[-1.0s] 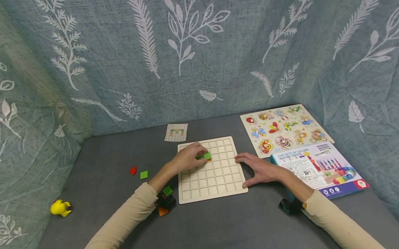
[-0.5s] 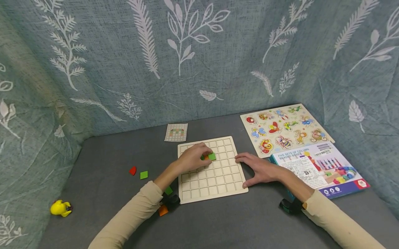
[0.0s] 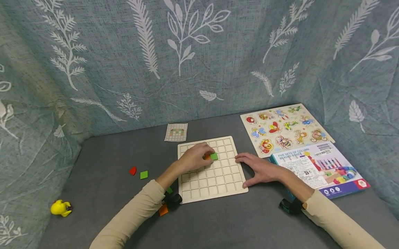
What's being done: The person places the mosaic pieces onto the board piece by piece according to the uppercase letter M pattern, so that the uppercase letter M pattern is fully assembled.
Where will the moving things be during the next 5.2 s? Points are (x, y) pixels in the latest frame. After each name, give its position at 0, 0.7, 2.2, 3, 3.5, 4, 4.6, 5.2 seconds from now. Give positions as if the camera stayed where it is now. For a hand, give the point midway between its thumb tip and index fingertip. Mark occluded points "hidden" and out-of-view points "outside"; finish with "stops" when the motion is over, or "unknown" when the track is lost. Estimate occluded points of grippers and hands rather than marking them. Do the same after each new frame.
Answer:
left hand: (206, 157) (207, 157) (208, 156) (202, 156) (196, 157) (192, 159) (186, 160) (180, 162)

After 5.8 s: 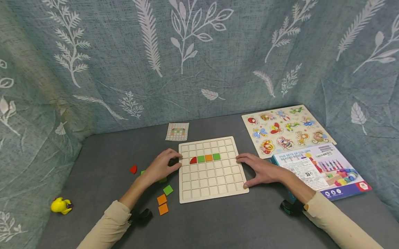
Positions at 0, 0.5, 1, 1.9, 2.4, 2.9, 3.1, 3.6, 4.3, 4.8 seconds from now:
left hand: (175, 160) (169, 160) (164, 160) (147, 157) (136, 163) (131, 167) (130, 167) (131, 168) (128, 171) (128, 171)

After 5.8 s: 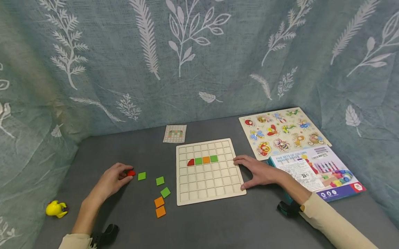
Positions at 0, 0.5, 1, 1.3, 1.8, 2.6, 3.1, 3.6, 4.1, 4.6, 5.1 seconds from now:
red quarter-circle mosaic tile: (131, 173) (131, 173) (133, 173) (135, 172) (138, 171) (148, 168) (153, 167) (158, 167) (160, 166) (165, 165) (170, 165)
left hand: (128, 173) (128, 174) (130, 174) (132, 173) (135, 171) (144, 169) (149, 168) (153, 167) (156, 166) (160, 165) (165, 165)

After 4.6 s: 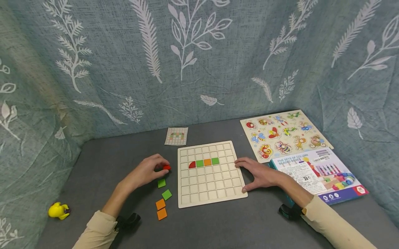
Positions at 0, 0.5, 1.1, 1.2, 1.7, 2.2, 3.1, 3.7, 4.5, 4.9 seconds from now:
red quarter-circle mosaic tile: (166, 167) (172, 167) (178, 167) (179, 166) (185, 166) (191, 164) (198, 164) (204, 164) (209, 163) (212, 163)
left hand: (162, 168) (167, 167) (173, 168) (174, 167) (180, 166) (186, 165) (193, 165) (198, 164) (203, 165) (206, 164)

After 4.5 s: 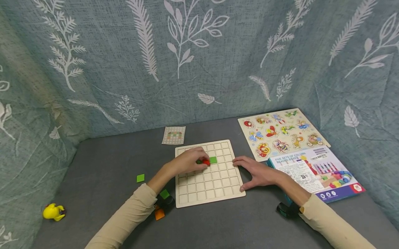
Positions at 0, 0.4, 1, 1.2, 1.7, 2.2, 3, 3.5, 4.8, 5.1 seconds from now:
red quarter-circle mosaic tile: (206, 163) (209, 162) (216, 162) (217, 162) (219, 161) stops
left hand: (201, 164) (204, 163) (210, 163) (211, 163) (212, 162) (215, 161) (214, 160) (212, 159) (201, 163) (195, 163)

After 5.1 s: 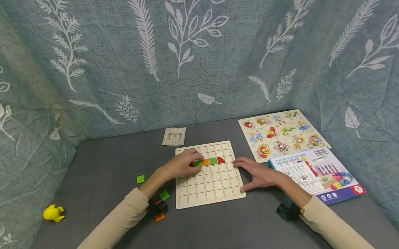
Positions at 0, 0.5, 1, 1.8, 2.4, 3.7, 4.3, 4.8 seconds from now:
left hand: (195, 164) (187, 164) (179, 164) (165, 169) (157, 175) (155, 184) stops

